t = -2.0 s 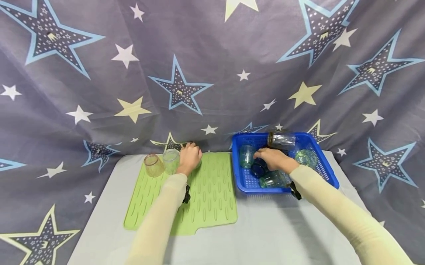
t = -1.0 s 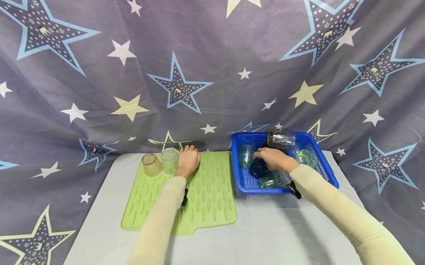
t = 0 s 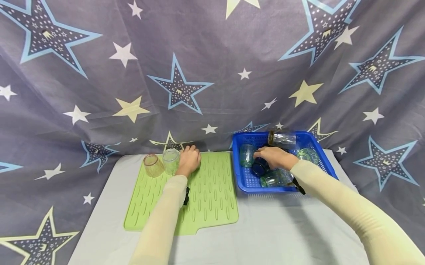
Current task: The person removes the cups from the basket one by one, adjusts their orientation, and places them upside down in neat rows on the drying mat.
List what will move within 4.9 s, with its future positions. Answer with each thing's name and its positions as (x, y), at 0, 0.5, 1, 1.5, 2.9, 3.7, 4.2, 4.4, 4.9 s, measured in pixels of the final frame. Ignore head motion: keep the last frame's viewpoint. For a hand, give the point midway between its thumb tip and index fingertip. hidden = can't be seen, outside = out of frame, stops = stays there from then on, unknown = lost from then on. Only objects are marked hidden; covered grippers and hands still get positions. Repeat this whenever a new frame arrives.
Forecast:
dark smoky glass tumbler: (260, 166) (260, 166) (259, 164) (258, 160) (254, 154) (249, 149) stops
right hand: (257, 161) (256, 164) (254, 163) (253, 161) (251, 150) (248, 146) (245, 146) stops

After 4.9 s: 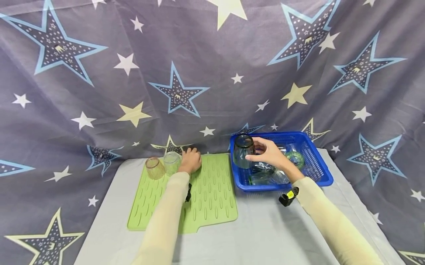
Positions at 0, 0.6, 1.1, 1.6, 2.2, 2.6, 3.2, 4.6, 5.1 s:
dark smoky glass tumbler: (244, 151) (244, 151) (245, 152) (241, 152) (238, 152) (236, 152) (235, 153) (220, 154) (213, 154)
left hand: (195, 156) (197, 155) (203, 141) (226, 135) (240, 138) (239, 139) (235, 140) (218, 141) (210, 142)
right hand: (241, 149) (242, 149) (244, 149) (238, 149) (231, 151) (229, 151) (228, 152) (237, 157) (243, 166)

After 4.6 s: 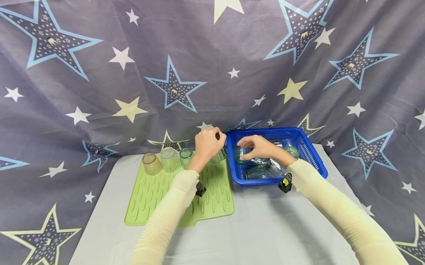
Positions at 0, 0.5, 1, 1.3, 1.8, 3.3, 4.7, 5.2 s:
dark smoky glass tumbler: (216, 149) (210, 149) (209, 150) (209, 151) (208, 151) (207, 155) stops
left hand: (215, 136) (207, 137) (208, 137) (208, 139) (209, 140) (208, 145) stops
right hand: (233, 152) (240, 161) (241, 167) (245, 170) (248, 174) stops

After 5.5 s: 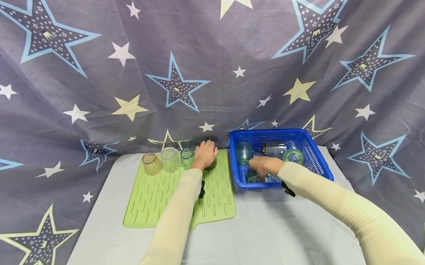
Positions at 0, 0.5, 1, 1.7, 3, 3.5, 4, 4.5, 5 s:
olive-green glass tumbler: (258, 176) (257, 176) (254, 172) (251, 159) (249, 148) (248, 148) (247, 149) (248, 148) (243, 150)
left hand: (210, 147) (210, 147) (210, 147) (210, 147) (210, 148) (210, 148) (212, 148) (219, 135) (239, 131)
right hand: (253, 178) (251, 177) (246, 170) (246, 156) (248, 144) (247, 146) (246, 146) (248, 145) (243, 147)

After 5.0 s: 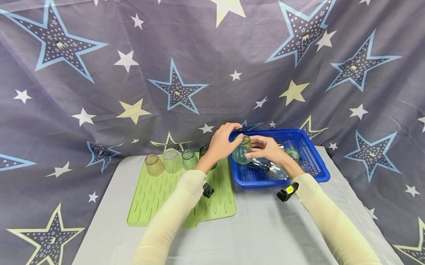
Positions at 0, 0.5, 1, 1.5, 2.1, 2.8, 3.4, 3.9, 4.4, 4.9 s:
olive-green glass tumbler: (242, 149) (241, 150) (241, 150) (241, 150) (239, 149) (236, 148) (223, 149) (198, 155) (175, 165) (161, 168)
left hand: (237, 131) (244, 135) (246, 136) (244, 136) (240, 135) (235, 133) (222, 136) (199, 142) (176, 151) (163, 156)
right hand: (241, 146) (238, 151) (236, 149) (237, 147) (235, 145) (233, 144) (239, 140) (249, 146) (262, 152) (269, 156)

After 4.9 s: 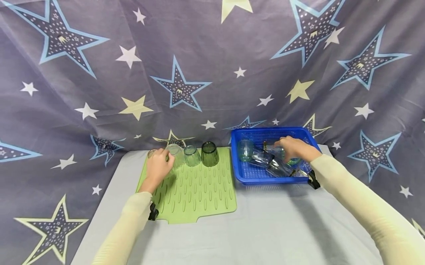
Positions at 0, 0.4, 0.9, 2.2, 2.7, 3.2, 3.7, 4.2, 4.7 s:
olive-green glass tumbler: (163, 167) (156, 174) (152, 177) hidden hidden hidden hidden hidden hidden
clear glass with green base: (290, 155) (290, 155) (288, 155) (288, 155) (288, 153) (284, 149) (274, 142) (264, 136) (256, 135)
left hand: (164, 155) (157, 158) (153, 162) stops
right hand: (272, 155) (276, 158) (278, 161) (279, 159) (279, 156) (275, 149) (271, 137) (263, 131) (256, 130)

